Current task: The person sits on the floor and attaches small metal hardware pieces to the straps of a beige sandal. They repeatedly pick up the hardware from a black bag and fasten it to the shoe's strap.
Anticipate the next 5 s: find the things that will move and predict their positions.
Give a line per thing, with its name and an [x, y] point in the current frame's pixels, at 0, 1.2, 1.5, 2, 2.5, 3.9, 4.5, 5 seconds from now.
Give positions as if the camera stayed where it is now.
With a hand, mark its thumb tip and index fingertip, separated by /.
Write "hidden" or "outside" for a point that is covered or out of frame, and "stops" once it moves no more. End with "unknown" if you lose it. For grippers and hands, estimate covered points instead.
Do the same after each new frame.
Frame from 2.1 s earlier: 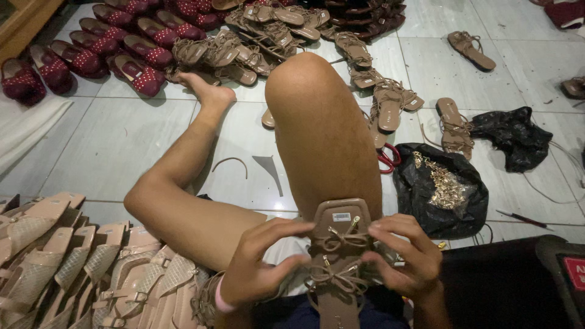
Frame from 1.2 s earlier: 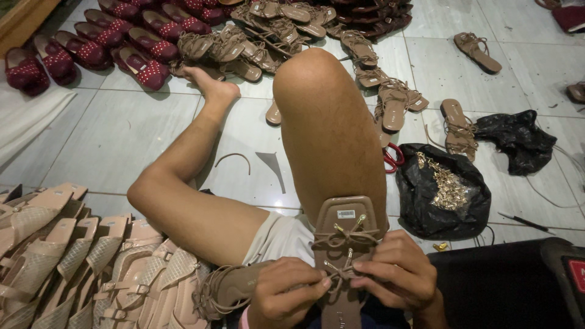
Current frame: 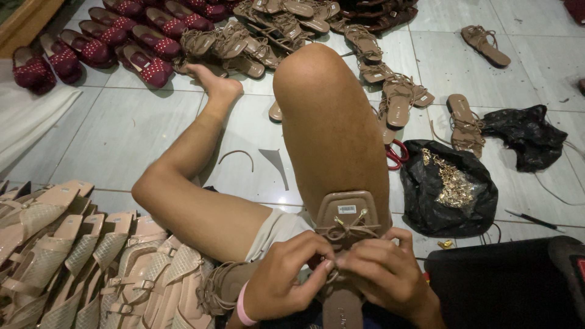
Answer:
beige sandal with bow straps: [345, 260] [345, 260] [347, 261] [348, 260] [347, 259] [346, 260] [343, 259] [358, 197]
left hand: [328, 265]/[328, 258] [337, 292]/[333, 260] [350, 287]/[344, 260] [343, 272]/[348, 263] [347, 281]/[348, 259] [339, 308]/[332, 267] [344, 285]/[337, 273] [264, 246]/[260, 236]
right hand: [341, 275]/[344, 259] [353, 308]/[362, 264] [371, 317]/[363, 262] [376, 316]/[364, 266] [380, 306]/[368, 259] [369, 280]/[369, 259] [375, 322]/[358, 285] [381, 231]/[372, 214]

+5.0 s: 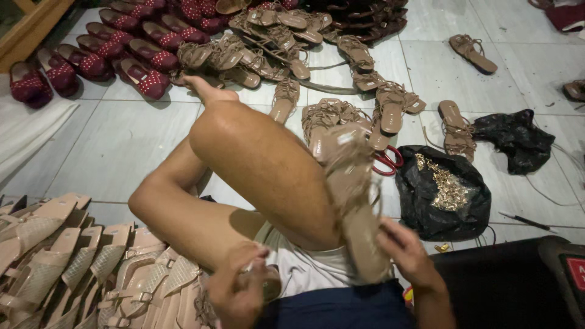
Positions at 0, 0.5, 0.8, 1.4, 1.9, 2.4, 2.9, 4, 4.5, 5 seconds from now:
beige sandal with bow straps: [355, 203] [372, 137] [369, 132] stops
beige sandal with bow straps: [261, 285] [247, 290] [239, 285] [262, 247] [250, 260] stops
left hand: [263, 254]/[258, 244] [231, 301]/[210, 295] [214, 276]/[209, 265] [270, 242]/[265, 226] [269, 238]/[256, 221] [182, 246]/[189, 242] [251, 265]/[243, 238] [245, 264]/[236, 240] [244, 270]/[227, 236] [244, 264]/[233, 237]
right hand: [379, 237]/[369, 220] [368, 138]/[365, 141] [370, 131]/[377, 127] [448, 128]/[459, 116] [279, 175]/[278, 163] [302, 179]/[308, 175] [272, 155]/[266, 147] [263, 166]/[263, 158] [259, 176]/[252, 171] [261, 178]/[261, 175]

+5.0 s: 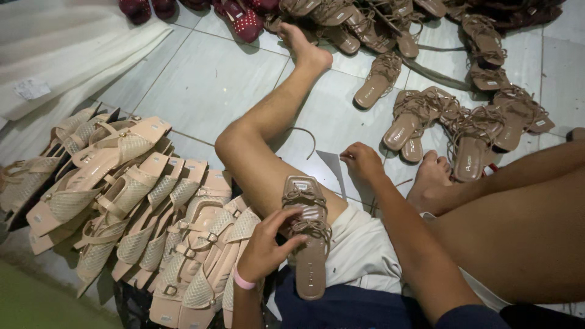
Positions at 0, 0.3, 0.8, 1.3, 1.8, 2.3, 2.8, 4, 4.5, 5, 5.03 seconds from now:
beige sandal with bow straps: [306, 236] [307, 235] [359, 224] [372, 232] [371, 236] [380, 243] [379, 247] [408, 245] [409, 244] [402, 246] [402, 246]
small gold metal cord tip: hidden hidden hidden hidden hidden hidden [532, 207] [429, 321] [422, 304] [410, 267] [410, 267]
left hand: [306, 240]/[301, 210] [305, 230]/[300, 204] [354, 258]/[345, 231] [380, 271]/[373, 244] [377, 304]/[377, 275] [381, 289]/[379, 274] [383, 275]/[379, 269] [414, 326]/[414, 320] [394, 302]/[404, 298] [392, 274]/[396, 262] [392, 272]/[394, 261]
right hand: [335, 155]/[336, 151] [337, 148]/[340, 144] [451, 221]/[469, 207] [426, 324]/[419, 314] [506, 269]/[504, 260] [547, 205]/[562, 202] [529, 187]/[543, 190] outside [426, 304]/[440, 296] [419, 282]/[424, 270] [418, 282]/[423, 271]

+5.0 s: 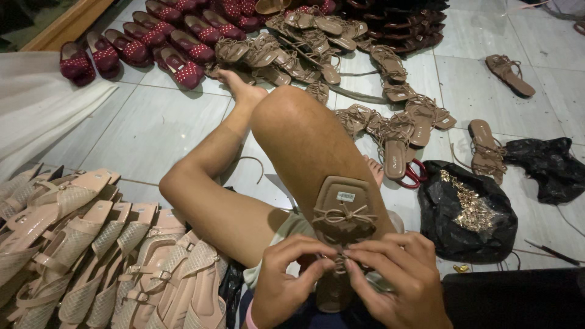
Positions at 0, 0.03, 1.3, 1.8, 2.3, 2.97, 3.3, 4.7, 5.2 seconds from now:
small gold metal cord tip: [342, 254] [342, 254] [343, 264] [341, 268] [341, 268] [343, 269] [346, 269] [347, 273] [348, 277]
left hand: [329, 265]/[330, 253] [329, 263]/[329, 253] [336, 269]/[335, 265] [336, 269]/[337, 263] [334, 267]/[333, 262] [336, 274]/[332, 267] [339, 273]/[336, 268] [340, 274]/[338, 268] [332, 277]/[339, 272]
right hand: [352, 266]/[352, 253] [351, 266]/[352, 254] [348, 264]/[349, 251] [346, 279]/[346, 266] [347, 277]/[345, 266] [352, 273]/[352, 261] [351, 270]/[355, 259] [352, 277]/[352, 267] [356, 287]/[356, 265]

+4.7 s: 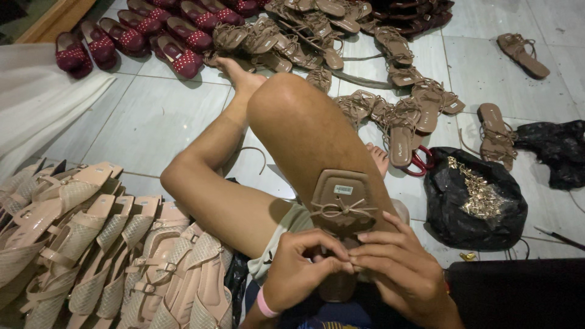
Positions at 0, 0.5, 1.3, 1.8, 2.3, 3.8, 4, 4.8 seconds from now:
small gold metal cord tip: [352, 264] [353, 269] [348, 278] [344, 281] [347, 283] [348, 263] [348, 264] [342, 269]
left hand: [345, 265]/[343, 259] [336, 269]/[343, 264] [335, 281]/[341, 275] [334, 286]/[340, 278] [337, 288]/[341, 281] [338, 269]/[340, 258] [340, 268]/[340, 257] [338, 272]/[328, 264]
right hand: [357, 269]/[357, 258] [361, 278]/[361, 256] [355, 281]/[358, 268] [350, 287]/[356, 274] [353, 288]/[357, 275] [355, 273]/[358, 258] [354, 270]/[359, 257] [353, 273]/[359, 262]

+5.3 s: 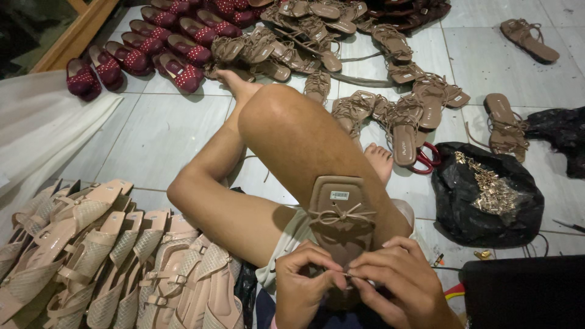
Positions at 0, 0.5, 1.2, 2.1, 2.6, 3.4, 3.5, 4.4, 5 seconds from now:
beige sandal with bow straps: [341, 239] [340, 239] [341, 238] [332, 238] [328, 237] stops
small gold metal cord tip: [346, 273] [348, 273] [350, 269] [326, 262] [326, 257] hidden hidden hidden hidden
left hand: [350, 276]/[337, 270] [348, 276]/[337, 269] [343, 271]/[338, 263] [344, 284]/[336, 252] [345, 275]/[331, 244] [346, 266]/[342, 251] [352, 269]/[348, 257] [358, 273]/[360, 264] [359, 271]/[358, 261]
right hand: [357, 280]/[361, 271] [359, 281]/[360, 270] [360, 282]/[360, 261] [402, 283]/[409, 267] [379, 312]/[374, 300] [387, 302]/[377, 290] [392, 289]/[383, 277] [374, 259]/[369, 255] [370, 265]/[361, 259]

